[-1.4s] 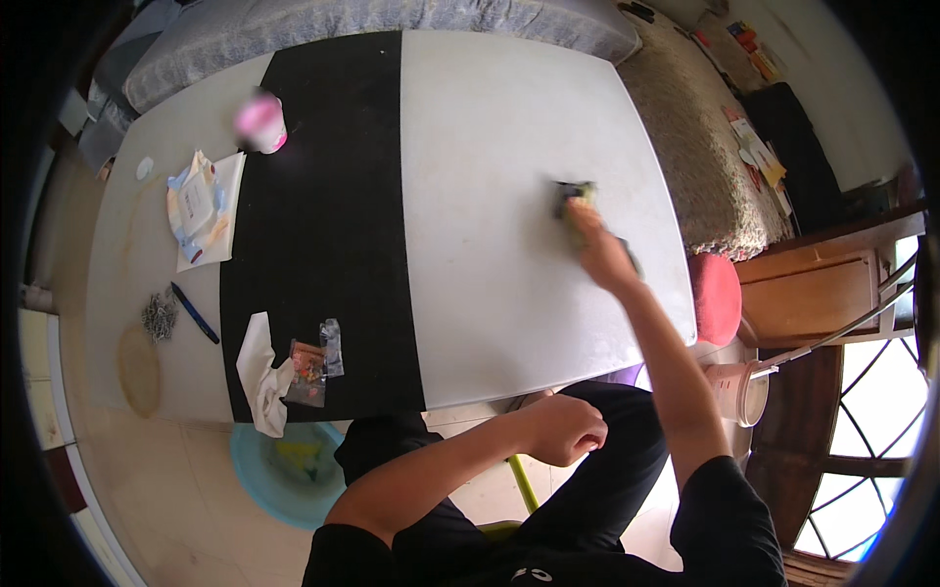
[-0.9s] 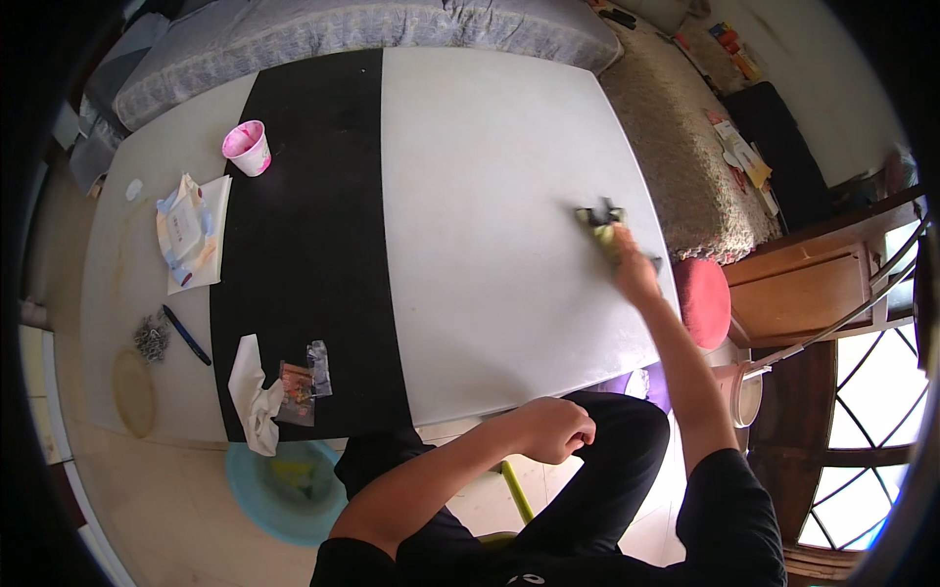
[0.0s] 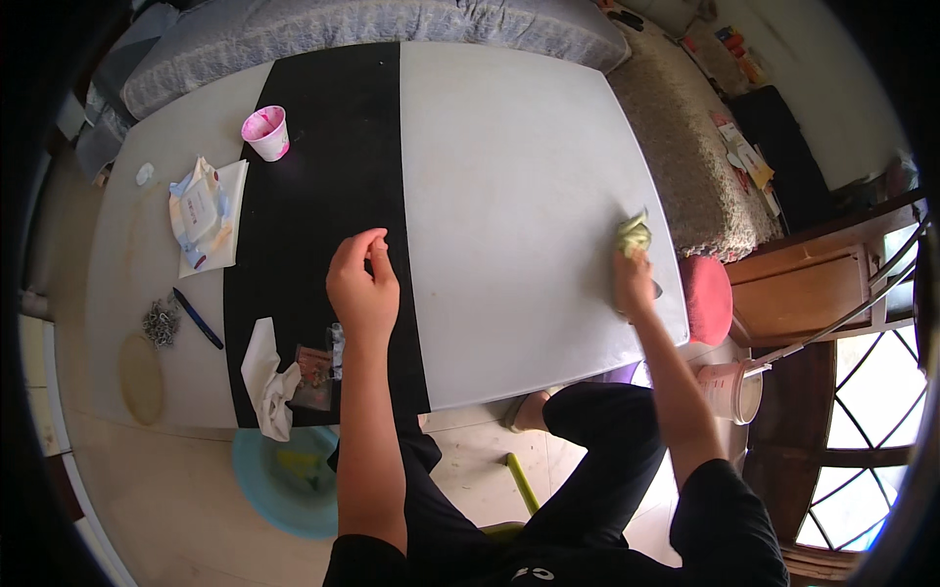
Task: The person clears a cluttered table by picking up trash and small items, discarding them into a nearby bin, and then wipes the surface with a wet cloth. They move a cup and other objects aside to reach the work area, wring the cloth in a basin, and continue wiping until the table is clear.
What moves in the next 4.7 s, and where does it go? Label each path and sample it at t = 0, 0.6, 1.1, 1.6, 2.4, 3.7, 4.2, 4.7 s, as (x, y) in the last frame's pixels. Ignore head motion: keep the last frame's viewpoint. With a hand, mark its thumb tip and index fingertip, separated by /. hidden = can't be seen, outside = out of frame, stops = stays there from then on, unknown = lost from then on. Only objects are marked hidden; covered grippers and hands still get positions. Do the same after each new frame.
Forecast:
yellow-green cloth with dark trim: (633, 245) (604, 278) (529, 309) (593, 299) (590, 319) (472, 224) (482, 317) (601, 293)
small clear plastic wrapper: (336, 351) (336, 351) (336, 351) (336, 351) (336, 351) (336, 351) (336, 351) (380, 337)
left hand: (380, 239)/(382, 232) (394, 334)/(398, 323) (449, 392)/(451, 381) (452, 395)/(457, 383) (454, 390)/(459, 381) (407, 410)/(411, 404) (332, 370)/(304, 363) (375, 357)/(366, 349)
right hand: (615, 266)/(619, 246) (596, 306)/(605, 277) (511, 328)/(501, 294) (565, 321)/(574, 296) (586, 344)/(597, 318) (472, 220)/(479, 189) (511, 333)/(479, 319) (525, 278)/(539, 247)

